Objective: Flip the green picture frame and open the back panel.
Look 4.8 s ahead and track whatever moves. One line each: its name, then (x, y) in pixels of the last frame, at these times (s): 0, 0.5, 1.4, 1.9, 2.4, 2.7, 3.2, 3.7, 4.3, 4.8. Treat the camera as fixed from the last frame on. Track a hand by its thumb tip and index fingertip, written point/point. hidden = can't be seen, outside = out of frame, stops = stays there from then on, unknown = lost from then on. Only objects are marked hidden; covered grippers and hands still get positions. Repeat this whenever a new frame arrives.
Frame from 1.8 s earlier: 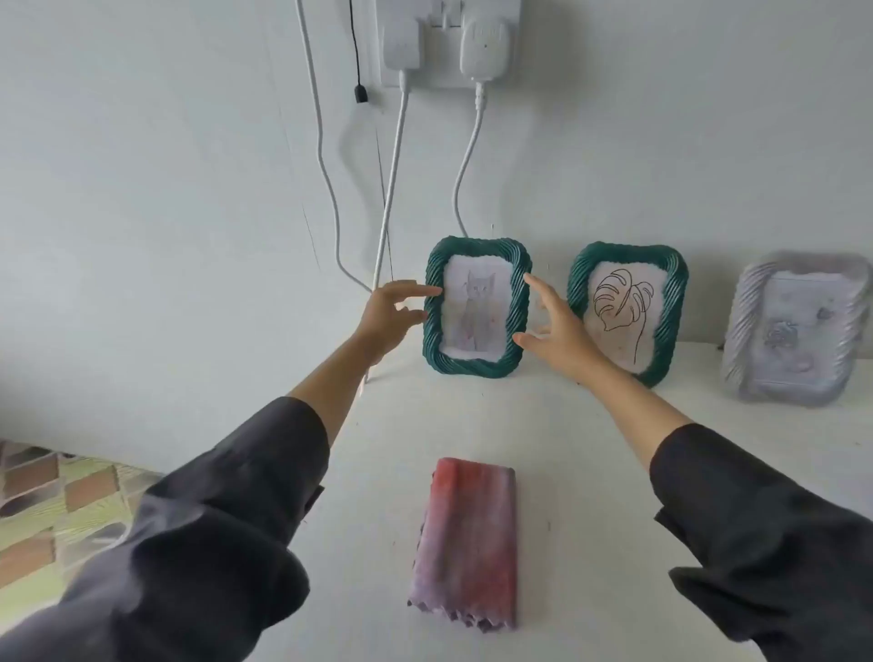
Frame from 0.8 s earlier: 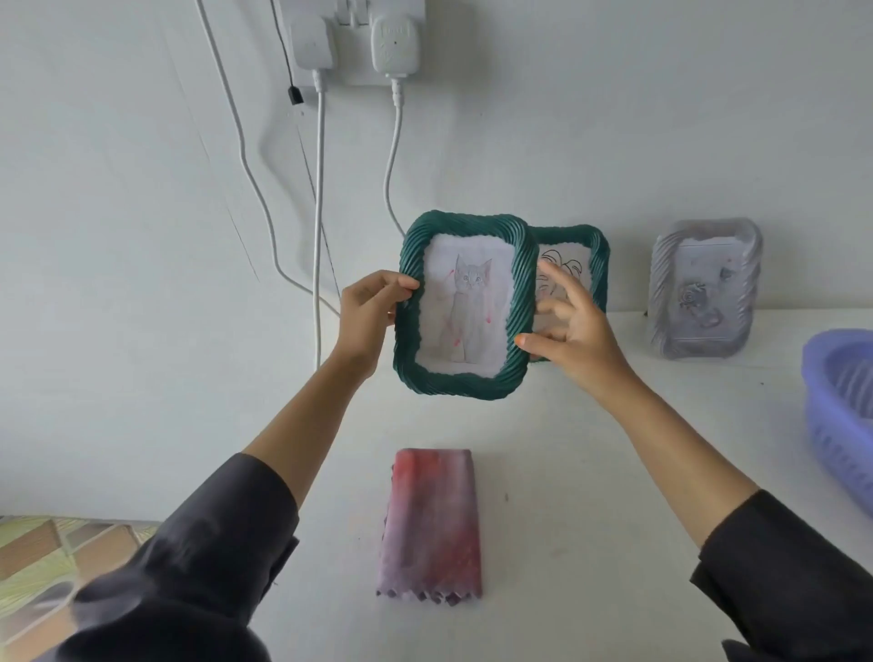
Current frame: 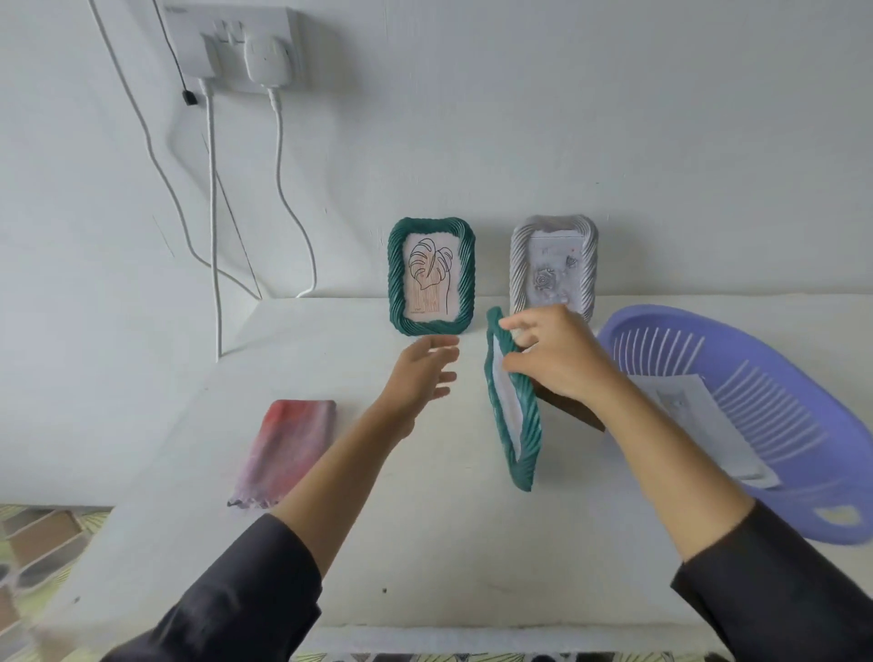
green rope-pattern picture frame: (513, 399) (466, 433) (485, 452) stops
brown cardboard back panel: (559, 403) (466, 431) (483, 449) (487, 452) (485, 451) (483, 449) (490, 450) (490, 456) (493, 457) (487, 451)
left hand: (453, 348)/(461, 343) (426, 402)/(424, 368) (437, 385)/(444, 386) (443, 386)/(441, 389) (442, 386)/(437, 386) (440, 386)/(435, 383) (455, 486)/(451, 470) (451, 522)/(456, 493) (453, 526)/(464, 519) (440, 444)/(439, 439)
right hand: (502, 358)/(497, 315) (490, 404)/(483, 388) (514, 392)/(508, 389) (513, 392)/(513, 396) (504, 386)/(508, 388) (511, 386)/(511, 380) (531, 499)/(531, 489) (530, 526)/(531, 503) (530, 527)/(528, 513) (526, 452)/(519, 434)

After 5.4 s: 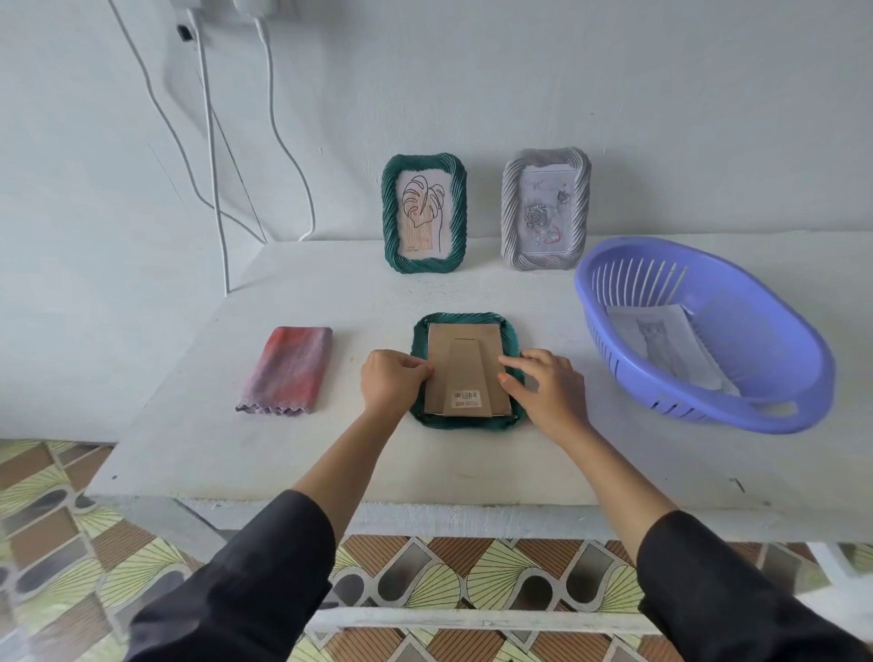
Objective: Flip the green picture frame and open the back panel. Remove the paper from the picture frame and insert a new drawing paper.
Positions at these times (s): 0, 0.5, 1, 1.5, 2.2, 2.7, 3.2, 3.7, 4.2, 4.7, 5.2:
brown cardboard back panel: (467, 369) (470, 363) (463, 354) (363, 363) stops
paper with faint cat sketch: hidden (457, 406) (457, 406) (457, 406) (457, 406) (465, 373) (492, 319) (610, 363) (586, 367) stops
paper with gray kitten drawing: (663, 348) (663, 348) (663, 348) (663, 348) (663, 348) (663, 348) (663, 348) (663, 348) (663, 348) (663, 346) (685, 325)
purple plastic basket: (704, 333) (704, 333) (704, 333) (704, 333) (704, 333) (704, 333) (704, 332) (726, 328) (709, 334) (697, 336) (708, 336)
left hand: (424, 365)/(429, 367) (429, 355)/(436, 355) (425, 349)/(436, 329) (325, 357)/(342, 342) (430, 357)/(424, 369) (435, 370)/(427, 363) (454, 327)/(454, 327) (568, 365)/(562, 349) (566, 343)/(547, 334) (612, 307)/(599, 287) (615, 264)/(600, 265)
right hand: (502, 376)/(499, 358) (503, 373)/(502, 357) (515, 364)/(505, 347) (507, 373)/(499, 358) (507, 373)/(499, 358) (505, 372)/(499, 356) (597, 329)/(605, 293) (649, 320)/(643, 293) (612, 348)/(616, 323) (680, 387)/(709, 371) (734, 312)/(740, 319)

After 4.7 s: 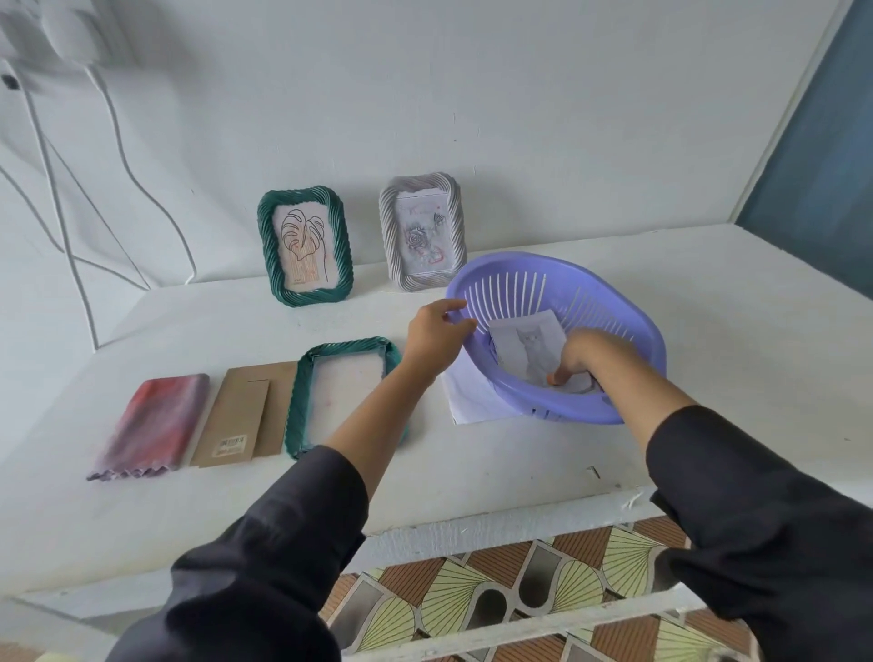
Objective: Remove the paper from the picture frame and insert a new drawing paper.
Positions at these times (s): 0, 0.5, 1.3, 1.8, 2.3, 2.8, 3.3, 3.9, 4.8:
brown cardboard back panel: (245, 412) (245, 412) (245, 412) (245, 412) (245, 412) (259, 413) (258, 407) (349, 385) (363, 392)
paper with gray kitten drawing: (532, 349) (535, 330) (344, 383) (346, 400) (346, 399) (346, 398) (345, 398) (348, 436) (348, 436)
left hand: (472, 320)/(464, 302) (462, 281)/(456, 282) (307, 379)/(305, 389) (309, 393)/(305, 380) (313, 396)/(312, 380) (269, 403)/(240, 378) (266, 392)/(234, 368) (334, 372)/(324, 355) (342, 363)/(330, 368)
right hand: (548, 387)/(575, 367) (574, 313)/(579, 318) (370, 372)/(387, 348) (370, 386)/(382, 368) (372, 393)/(377, 373) (375, 392)/(377, 371) (376, 392)/(378, 371) (375, 361)/(376, 350) (383, 378)/(383, 363)

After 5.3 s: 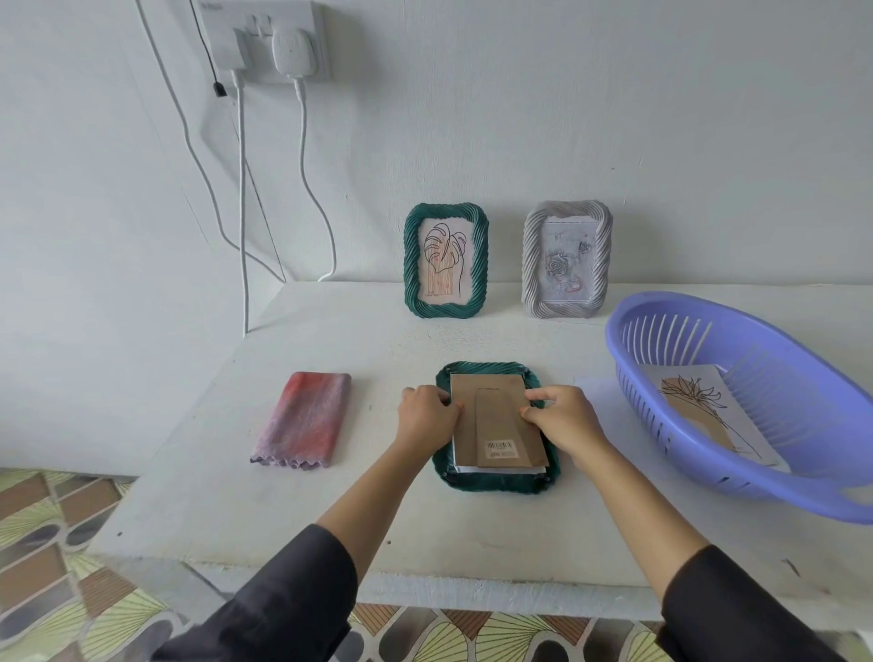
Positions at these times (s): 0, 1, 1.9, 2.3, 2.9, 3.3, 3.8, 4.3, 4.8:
left hand: (453, 404)/(449, 422) (442, 406)/(435, 426) (461, 441)/(445, 431) (462, 441)/(442, 434) (458, 450)/(454, 442) (458, 476)/(457, 459) (460, 467)/(458, 462) (461, 465)/(454, 460) (444, 362)/(442, 355)
right hand: (524, 407)/(526, 389) (544, 427)/(563, 425) (529, 450)/(558, 446) (531, 458)/(542, 449) (528, 470)/(533, 460) (529, 471)/(549, 472) (530, 459)/(546, 471) (534, 461)/(543, 475) (529, 370)/(528, 369)

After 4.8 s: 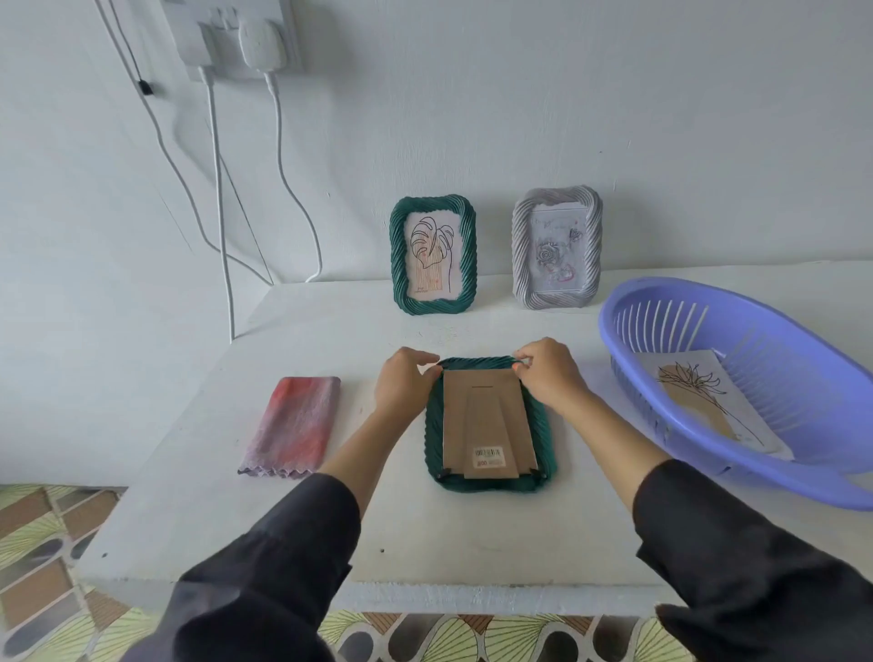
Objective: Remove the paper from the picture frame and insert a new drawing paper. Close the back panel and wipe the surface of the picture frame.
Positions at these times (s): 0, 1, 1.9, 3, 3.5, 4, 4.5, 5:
green rope-pattern picture frame: (488, 424) (488, 427) (486, 426) (488, 424) (523, 400) (439, 412) (423, 406) (475, 419)
brown cardboard back panel: (487, 423) (487, 425) (485, 423) (486, 422) (520, 397) (411, 451) (398, 469) hidden
paper with gray kitten drawing: hidden hidden hidden hidden hidden (444, 412) (427, 404) (473, 413)
left hand: (435, 360)/(433, 352) (448, 365)/(450, 363) (449, 365)/(453, 368) (428, 389)/(439, 375) (455, 363)/(463, 359) (447, 319)/(434, 316) (413, 340)/(418, 312) (423, 383)/(425, 364)
right hand: (523, 365)/(521, 364) (517, 365)/(512, 360) (522, 366)/(511, 374) (540, 400)/(527, 386) (570, 359)/(566, 365) (447, 354)/(424, 349) (503, 368)/(475, 348) (511, 400)/(511, 370)

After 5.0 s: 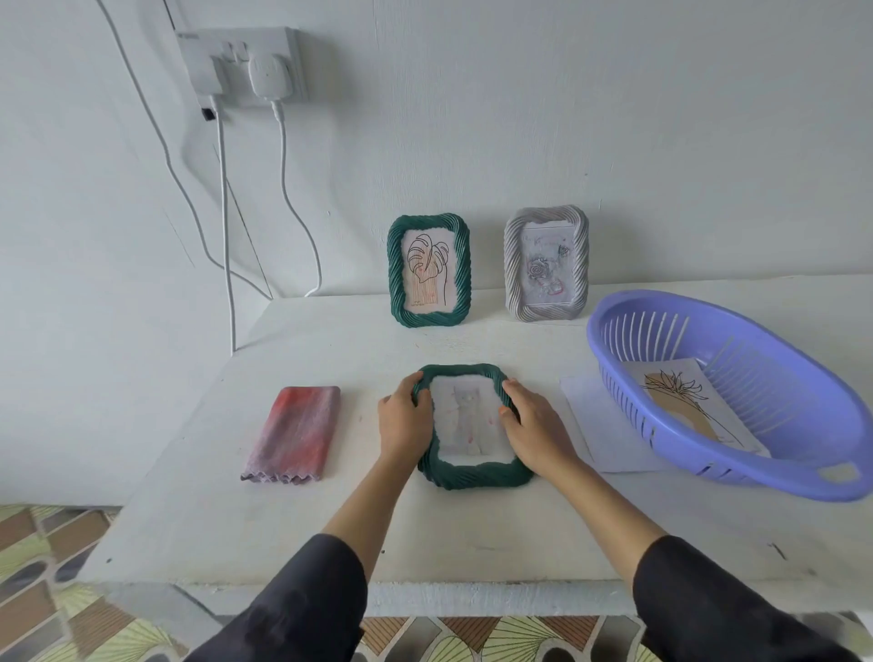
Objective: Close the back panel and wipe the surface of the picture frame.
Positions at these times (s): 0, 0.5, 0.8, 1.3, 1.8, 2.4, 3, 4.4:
folded red and purple cloth: (293, 434) (293, 434) (293, 434) (287, 434) (338, 429) (519, 335) (499, 433) (484, 411)
left hand: (420, 391)/(422, 374) (423, 394)/(425, 377) (423, 393)/(425, 374) (355, 407)/(288, 384) (363, 380)/(350, 390) (428, 375)/(417, 362) (423, 390)/(426, 371) (422, 390)/(427, 372)
right hand: (505, 407)/(505, 379) (507, 404)/(506, 378) (508, 405)/(511, 373) (509, 405)/(512, 375) (495, 394)/(511, 365) (522, 330)/(519, 313) (521, 443)/(464, 423) (483, 424)/(438, 400)

